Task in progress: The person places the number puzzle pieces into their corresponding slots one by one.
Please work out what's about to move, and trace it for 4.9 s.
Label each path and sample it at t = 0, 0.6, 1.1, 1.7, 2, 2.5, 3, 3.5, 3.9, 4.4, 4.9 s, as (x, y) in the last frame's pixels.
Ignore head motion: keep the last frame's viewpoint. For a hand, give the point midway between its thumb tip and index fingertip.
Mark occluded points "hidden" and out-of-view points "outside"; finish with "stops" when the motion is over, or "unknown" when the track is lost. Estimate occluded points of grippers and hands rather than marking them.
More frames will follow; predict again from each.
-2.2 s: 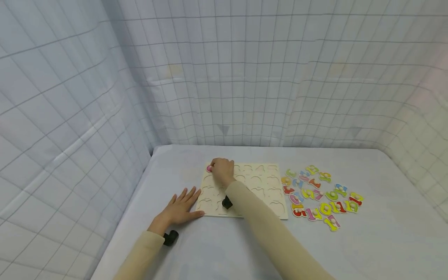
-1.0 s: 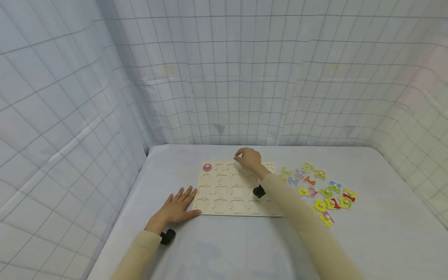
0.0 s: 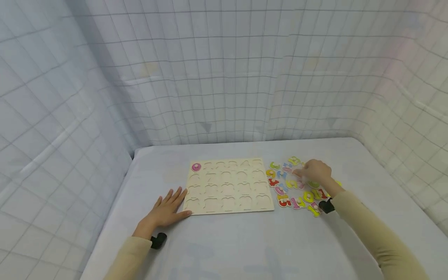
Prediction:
red number 1 piece: (298, 175) (297, 175) (283, 165) (226, 165) (215, 167) (208, 167) stops
right hand: (293, 173) (293, 176) (277, 165) (219, 164) (208, 166) (201, 167) (200, 167) (200, 167) (203, 163) (225, 156) (259, 155)

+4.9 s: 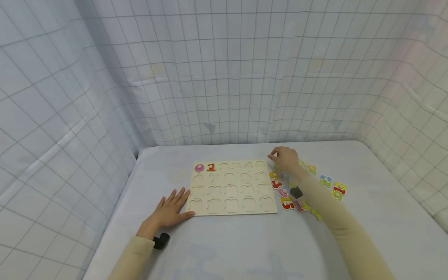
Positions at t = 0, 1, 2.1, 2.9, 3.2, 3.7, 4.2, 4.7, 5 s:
blue number 2 piece: (285, 177) (285, 177) (285, 176) (265, 165) (244, 163) (227, 165) (223, 166) stops
right hand: (262, 157) (298, 161) (277, 176) (259, 166) (238, 163) (220, 166) (217, 166) stops

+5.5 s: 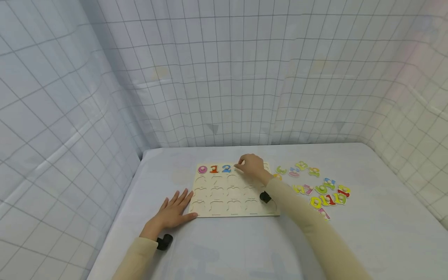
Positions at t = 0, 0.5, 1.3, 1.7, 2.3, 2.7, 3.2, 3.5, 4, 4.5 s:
green number 3 piece: (281, 170) (281, 170) (281, 169) (280, 169) (263, 166) (249, 166) (239, 168) stops
right hand: (230, 166) (269, 164) (275, 171) (275, 172) (257, 165) (241, 165) (233, 166) stops

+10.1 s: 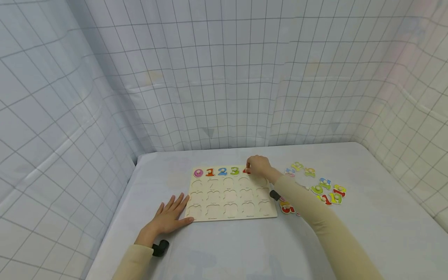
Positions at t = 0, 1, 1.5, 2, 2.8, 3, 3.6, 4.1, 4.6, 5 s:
yellow number 5 piece: hidden hidden hidden (295, 190) (294, 190) (295, 190) (281, 173) (262, 167) (258, 168) (258, 170)
right hand: (239, 170) (239, 170) (250, 170) (277, 170) (289, 192) (290, 192) (274, 176) (257, 169) (253, 168) (252, 168)

